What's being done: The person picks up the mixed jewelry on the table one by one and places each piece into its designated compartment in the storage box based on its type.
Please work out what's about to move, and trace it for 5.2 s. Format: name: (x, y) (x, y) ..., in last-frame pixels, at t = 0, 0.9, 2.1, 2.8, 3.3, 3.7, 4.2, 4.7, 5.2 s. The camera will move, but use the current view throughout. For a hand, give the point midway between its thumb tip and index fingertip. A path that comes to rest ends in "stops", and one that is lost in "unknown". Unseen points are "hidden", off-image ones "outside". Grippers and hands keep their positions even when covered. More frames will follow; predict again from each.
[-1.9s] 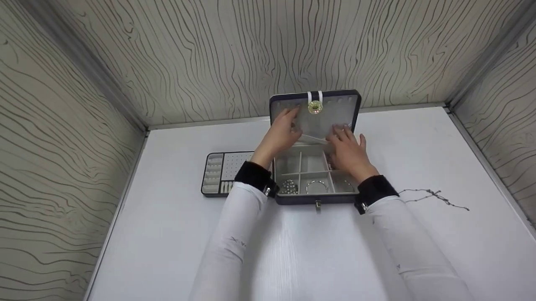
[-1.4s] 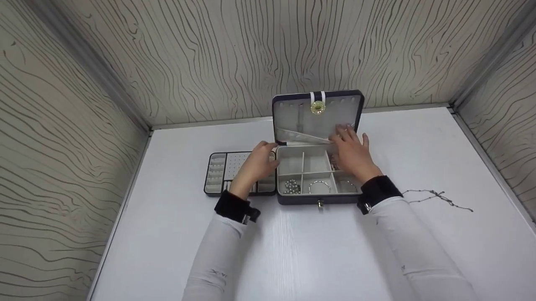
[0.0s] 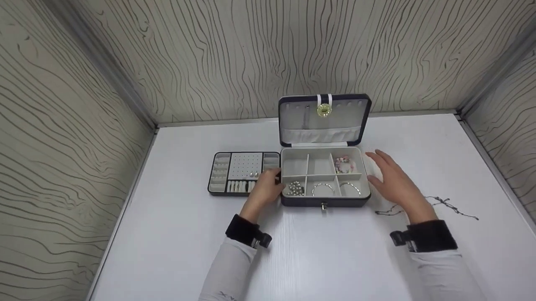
thin silver chain necklace with pendant: (441, 202) (412, 203) (405, 206) (422, 203) (419, 190) (427, 191) (417, 186) (420, 177) (414, 166)
left hand: (290, 183) (290, 185) (290, 185) (291, 185) (291, 186) (291, 186) (292, 186) (298, 172) (322, 160)
right hand: (375, 172) (413, 218) (418, 212) (437, 200) (445, 172) (446, 169) (435, 171) (440, 158) (439, 140)

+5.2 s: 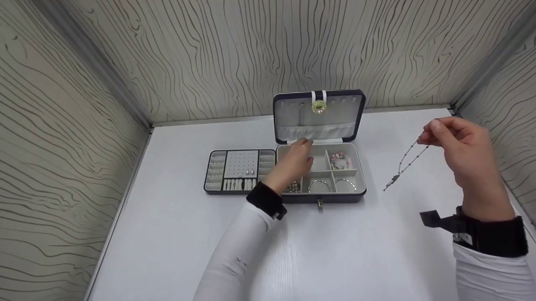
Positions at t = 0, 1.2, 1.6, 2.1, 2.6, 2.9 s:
thin silver chain necklace with pendant: (408, 161) (378, 142) (372, 138) (369, 126) (344, 101) (340, 98)
left hand: (317, 157) (321, 144) (322, 148) (322, 148) (320, 151) (318, 155)
right hand: (432, 135) (399, 107) (393, 108) (383, 90) (357, 67) (354, 58)

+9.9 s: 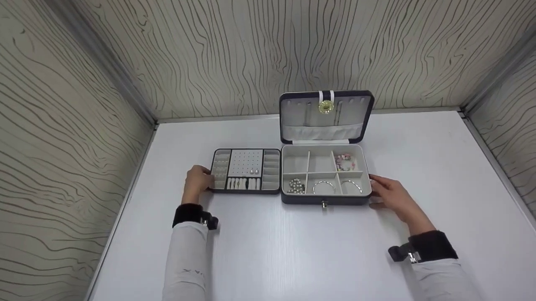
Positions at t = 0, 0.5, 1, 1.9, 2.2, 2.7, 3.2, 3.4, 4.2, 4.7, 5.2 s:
jewelry tray with ring and earring slots: (245, 171) (240, 171) (232, 168) (280, 158) (299, 163) (321, 167) (336, 168) (334, 169) (325, 166) stops
left hand: (217, 183) (211, 185) (202, 185) (245, 176) (262, 177) (282, 179) (297, 186) (296, 187) (290, 185) stops
right hand: (376, 185) (375, 185) (375, 185) (374, 173) (369, 171) (371, 169) (385, 170) (383, 170) (372, 166) stops

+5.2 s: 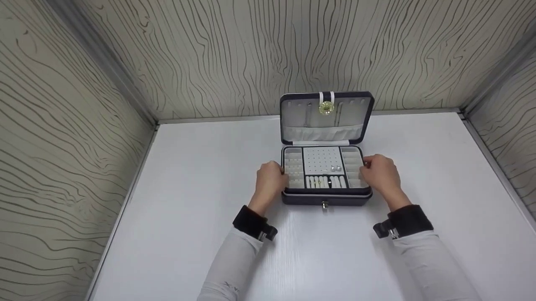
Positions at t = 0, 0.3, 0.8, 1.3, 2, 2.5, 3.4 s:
right hand: (371, 171) (370, 172) (370, 173) (370, 173) (370, 139) (371, 116) (378, 119)

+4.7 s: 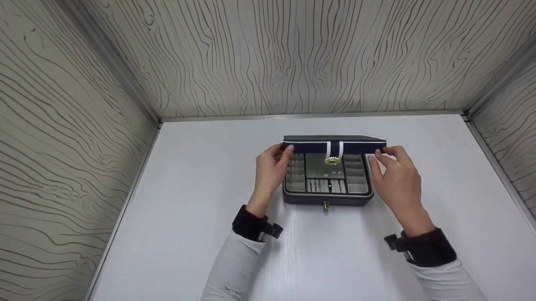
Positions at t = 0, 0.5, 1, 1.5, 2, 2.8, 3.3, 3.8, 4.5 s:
left hand: (294, 152) (294, 161) (295, 178) (294, 192) (296, 198) stops
right hand: (379, 163) (357, 184) (340, 205) (339, 219) (339, 220) (339, 216) stops

